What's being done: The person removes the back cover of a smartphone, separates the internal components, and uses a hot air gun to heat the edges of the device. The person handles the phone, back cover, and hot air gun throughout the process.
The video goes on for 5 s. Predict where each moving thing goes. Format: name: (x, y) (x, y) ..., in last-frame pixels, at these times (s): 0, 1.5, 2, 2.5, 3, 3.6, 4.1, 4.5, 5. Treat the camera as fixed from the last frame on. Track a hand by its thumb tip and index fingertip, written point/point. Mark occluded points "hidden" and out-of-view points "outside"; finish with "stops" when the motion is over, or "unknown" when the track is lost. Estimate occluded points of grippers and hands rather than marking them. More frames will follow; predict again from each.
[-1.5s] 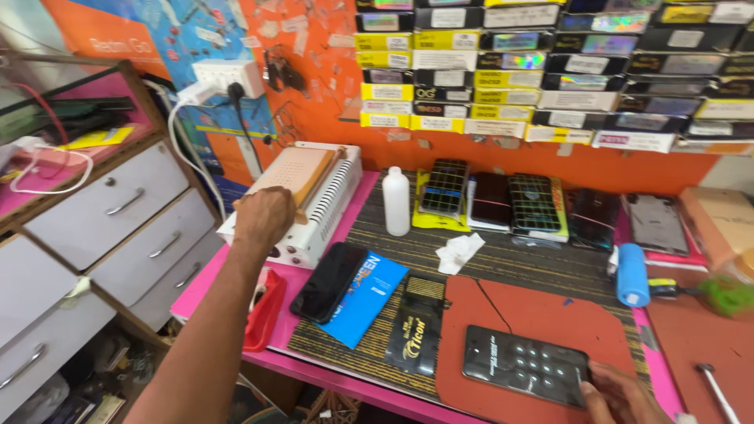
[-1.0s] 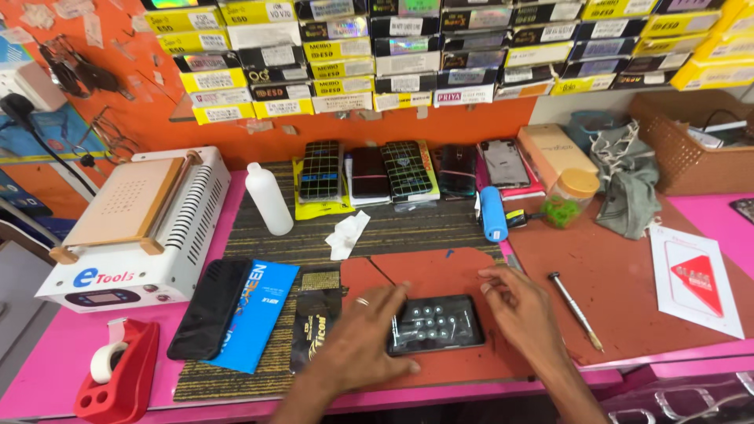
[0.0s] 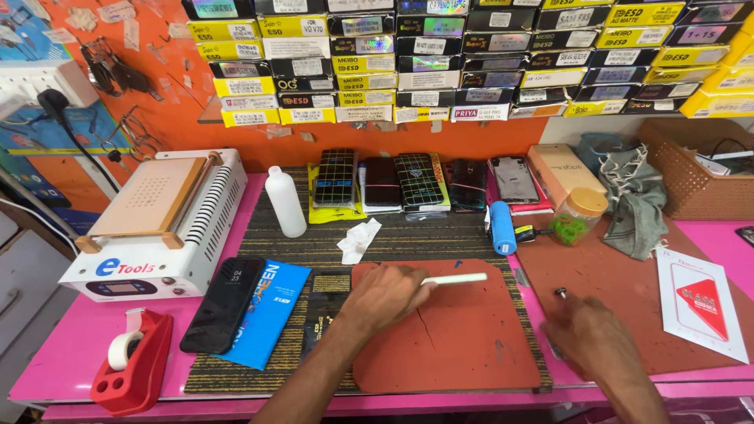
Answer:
light green smartphone: (438, 280) (428, 321) stops
left hand: (433, 288)/(420, 283) (444, 356)/(424, 291) (441, 358)/(420, 296) (440, 358)/(420, 298) (440, 359)/(420, 297) (441, 356)/(421, 299) (443, 358)/(421, 297) (443, 359)/(422, 299) (441, 360)/(424, 304)
right hand: (548, 325)/(560, 302) (474, 295)/(474, 289) stops

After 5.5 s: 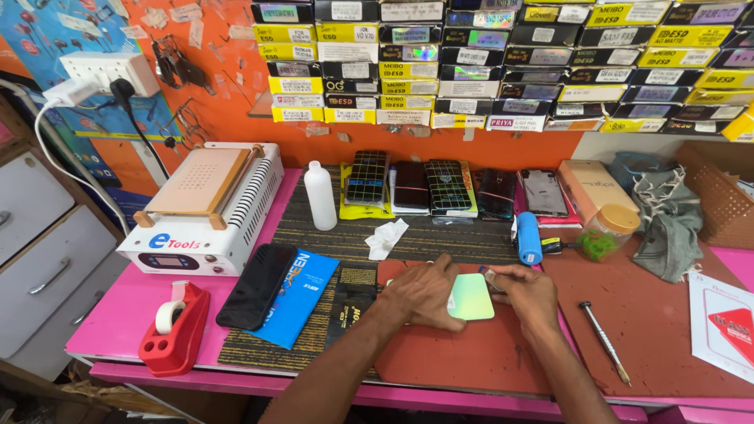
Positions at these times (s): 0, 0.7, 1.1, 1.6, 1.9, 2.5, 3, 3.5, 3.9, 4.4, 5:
small metal pry blade: (491, 278) (495, 282) (495, 286) (492, 283) (494, 286) (500, 297) (497, 296) (497, 300) (496, 297) (500, 293) (494, 291)
left hand: (458, 325)/(445, 279) (457, 326)/(447, 279) (457, 326)/(450, 279) (456, 326)/(447, 281) (458, 325)/(449, 279) (459, 334)/(453, 288) (461, 333)/(455, 282) (468, 338)/(449, 288) stops
right hand: (491, 275)/(490, 270) (495, 277)/(494, 273) (494, 282)/(496, 279) (493, 283)/(497, 279) (497, 281)/(496, 277) (501, 294)/(501, 291) (495, 293)/(496, 289) (496, 295)/(495, 292) (497, 294)/(495, 290) (507, 287)/(504, 281) (494, 285)/(494, 281)

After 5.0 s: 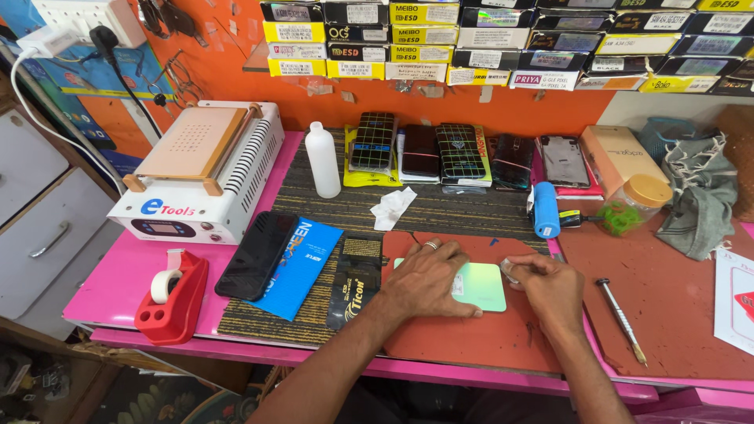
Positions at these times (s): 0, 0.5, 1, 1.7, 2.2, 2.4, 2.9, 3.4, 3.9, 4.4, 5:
light green smartphone: (452, 286) (452, 286) (451, 287) (453, 290) (456, 289) (457, 287) (450, 283) (438, 290) (467, 284) (467, 287) (476, 291)
small metal pry blade: (508, 270) (508, 270) (507, 273) (511, 273) (515, 274) (520, 270) (524, 273) (508, 282) (507, 255) (510, 259) (550, 282)
left hand: (476, 321)/(461, 262) (476, 320)/(460, 262) (475, 320)/(458, 263) (476, 324)/(459, 267) (480, 324)/(465, 266) (483, 325)/(467, 267) (499, 283)/(496, 258) (496, 296)/(498, 277) (507, 275)/(495, 254) (509, 287)/(507, 258) (527, 305)/(538, 278)
right hand: (509, 264)/(508, 259) (509, 265)/(508, 260) (512, 267)/(510, 263) (512, 268)/(508, 264) (515, 268)/(509, 264) (520, 266)/(512, 261) (528, 268)/(522, 259) (517, 282)/(511, 269) (522, 258)/(515, 243) (526, 260)/(521, 245) (561, 287)/(557, 272)

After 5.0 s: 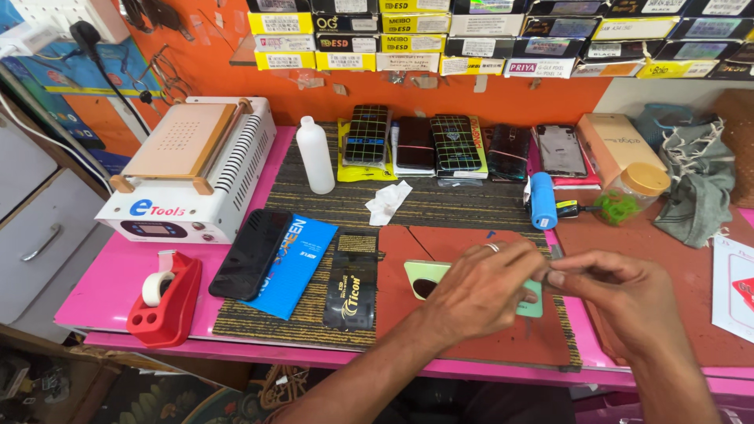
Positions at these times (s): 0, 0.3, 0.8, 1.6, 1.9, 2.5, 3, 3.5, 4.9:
light green smartphone: (474, 287) (474, 291) (455, 291) (466, 290) (472, 289) stops
small metal pry blade: (549, 277) (585, 280) (600, 302) (600, 302) hidden hidden hidden hidden hidden
black Ticon plastic card: (351, 290) (351, 290) (351, 290) (380, 259) (584, 207) (582, 237) (581, 237) (554, 226) (537, 227)
left hand: (525, 300)/(537, 273) (537, 319)/(560, 291) (541, 308)/(555, 265) (497, 312)/(497, 249) (493, 328)/(492, 235) (495, 327)/(485, 231) (494, 325)/(485, 232) (499, 325)/(489, 232) (498, 327)/(492, 232)
right hand: (560, 280)/(556, 265) (593, 281)/(587, 273) (391, 285)/(387, 246) (427, 258)/(420, 221) (575, 245)/(582, 230) (544, 273)/(550, 259) (542, 273)/(550, 257) (530, 269)/(531, 270) (525, 266)/(530, 274)

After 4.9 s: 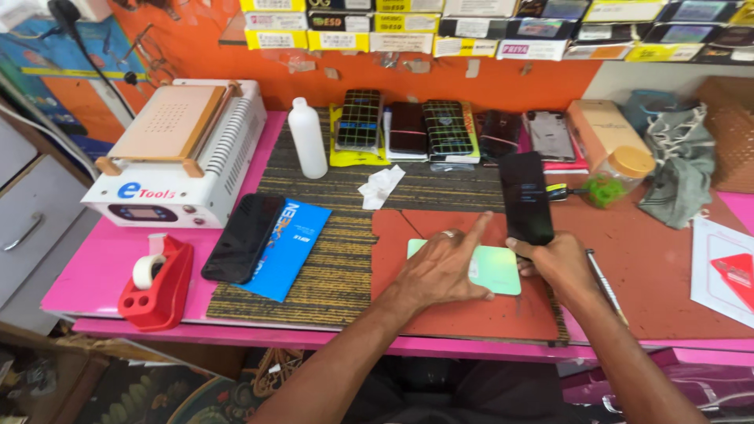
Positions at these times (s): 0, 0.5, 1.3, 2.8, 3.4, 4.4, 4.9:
black Ticon plastic card: (525, 206) (556, 220) (546, 234) (588, 253) (592, 259) (549, 224) (513, 223)
left hand: (488, 302)/(482, 210) (487, 300)/(474, 207) (484, 303)/(475, 207) (484, 288)/(476, 208) (484, 290)/(477, 211) (484, 300)/(489, 219) (487, 295)/(490, 213)
right hand: (513, 244)/(518, 252) (519, 259)/(522, 251) (523, 281)/(526, 275) (534, 282)/(534, 277) (536, 286)/(537, 282) (522, 257)/(524, 256) (505, 254)/(505, 236)

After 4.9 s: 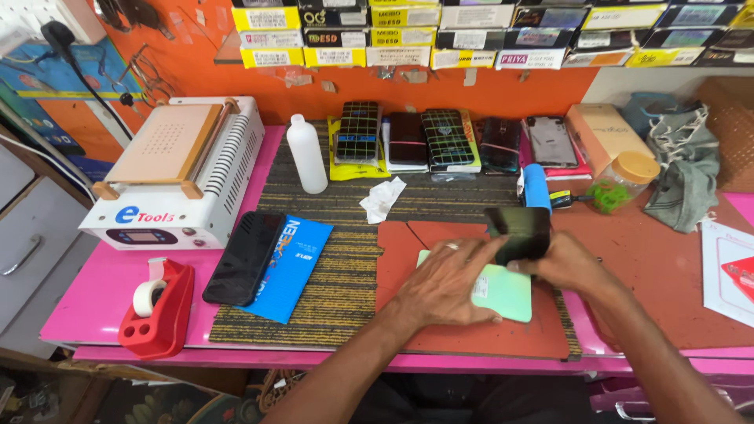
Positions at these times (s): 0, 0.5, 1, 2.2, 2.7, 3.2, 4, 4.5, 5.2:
light green smartphone: (475, 286) (464, 282) (445, 291) (431, 314) (443, 300) (449, 304) (449, 308) (449, 300) (446, 296)
black Ticon plastic card: (518, 238) (527, 240) (503, 236) (505, 227) (536, 254) (544, 256) (525, 247) (523, 231) (565, 255)
left hand: (497, 316)/(496, 232) (437, 239)/(433, 229) (433, 235)/(440, 229) (467, 267)/(467, 253) (487, 315)/(451, 267) (482, 303)/(452, 263) (487, 304)/(454, 280) (475, 290)/(462, 290) (479, 278)/(446, 281)
right hand: (512, 269)/(511, 250) (503, 279)/(516, 265) (468, 276)/(472, 272) (477, 268)/(482, 261) (511, 290)/(516, 294) (505, 284)/(510, 277) (501, 276)/(500, 277) (509, 266)/(516, 264) (484, 295)/(503, 298)

